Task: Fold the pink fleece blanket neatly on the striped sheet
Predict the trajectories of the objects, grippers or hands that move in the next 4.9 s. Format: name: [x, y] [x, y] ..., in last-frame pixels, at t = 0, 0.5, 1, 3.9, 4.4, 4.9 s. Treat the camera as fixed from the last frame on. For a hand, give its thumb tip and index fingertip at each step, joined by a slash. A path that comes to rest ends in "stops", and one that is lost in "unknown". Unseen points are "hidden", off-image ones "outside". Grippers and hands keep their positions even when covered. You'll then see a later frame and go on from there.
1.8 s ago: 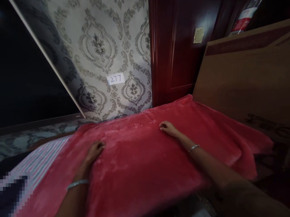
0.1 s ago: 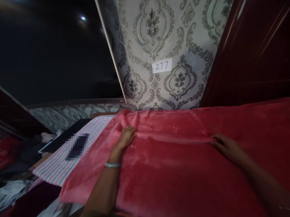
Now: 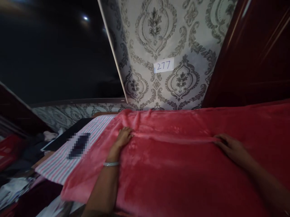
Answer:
pink fleece blanket: [181, 163] [181, 164] [206, 185] [202, 158] [211, 161] [205, 162]
left hand: [132, 135]/[133, 134] [121, 128]/[123, 129] [111, 145]/[112, 145] unknown
right hand: [213, 140]/[212, 140] [214, 138]/[212, 138] [255, 154]/[249, 153] unknown

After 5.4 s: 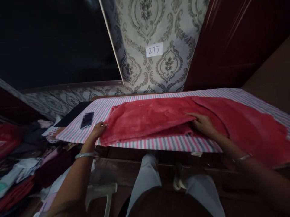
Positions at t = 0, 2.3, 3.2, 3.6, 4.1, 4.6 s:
pink fleece blanket: [184, 119] [146, 123] [146, 119] [152, 117] [154, 120] [153, 120]
left hand: [107, 124]/[105, 127] [106, 139]/[106, 135] [90, 133]/[88, 129] [93, 135]/[90, 133] [92, 133]/[90, 132] unknown

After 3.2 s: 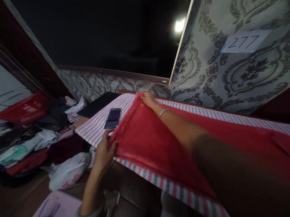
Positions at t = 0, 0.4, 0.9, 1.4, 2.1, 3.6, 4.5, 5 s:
pink fleece blanket: [204, 148] [214, 148] [218, 155] [218, 156] [218, 151] [287, 158] outside outside
right hand: [142, 98]/[142, 97] [142, 108]/[141, 102] [191, 167]/[184, 150] outside outside unknown

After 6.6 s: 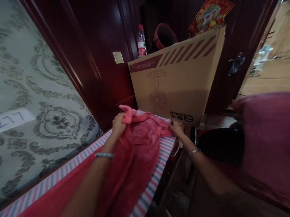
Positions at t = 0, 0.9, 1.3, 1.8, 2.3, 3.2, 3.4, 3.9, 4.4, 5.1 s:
pink fleece blanket: [116, 172] [88, 199] [91, 196] [89, 200] [82, 215] [83, 209] [84, 202] [81, 207] [83, 214] outside
left hand: [127, 122]/[128, 118] [145, 145]/[144, 146] [148, 141]/[149, 140] [146, 136]/[148, 137] [156, 144]/[160, 145] [145, 147]/[139, 138] [142, 155]/[138, 145] [135, 163]/[139, 156] [146, 180]/[151, 173] [71, 184]/[75, 168]
right hand: [169, 123]/[168, 124] [174, 125]/[172, 126] [180, 133]/[177, 130] [179, 137]/[178, 133] [161, 140]/[157, 137] [171, 100]/[170, 93] [176, 94]/[177, 88] [177, 96]/[178, 91] [180, 97]/[179, 93] [178, 97]/[176, 93]

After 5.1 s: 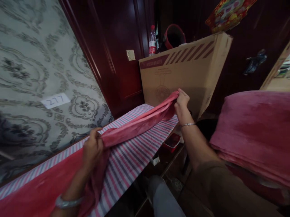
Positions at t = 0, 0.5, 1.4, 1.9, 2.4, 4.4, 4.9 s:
pink fleece blanket: [86, 169] [78, 175] [62, 205] [72, 199] [65, 199] [57, 136] [85, 175]
left hand: [99, 138]/[101, 130] [32, 155]/[32, 158] outside/[37, 213] unknown
right hand: [178, 92]/[177, 89] [152, 93]/[148, 88] [129, 134]/[132, 133] [126, 138]/[128, 136] [134, 117]/[137, 117] [138, 74]/[139, 74] [164, 120]/[165, 120]

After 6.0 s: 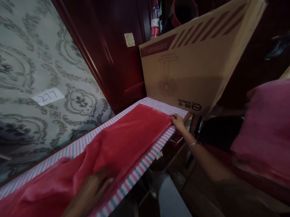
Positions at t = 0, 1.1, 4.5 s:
pink fleece blanket: [102, 160] [143, 129] [118, 161]
left hand: [111, 177]/[114, 173] [141, 96]/[141, 97] outside
right hand: [172, 118]/[169, 116] [175, 111]/[173, 106] unknown

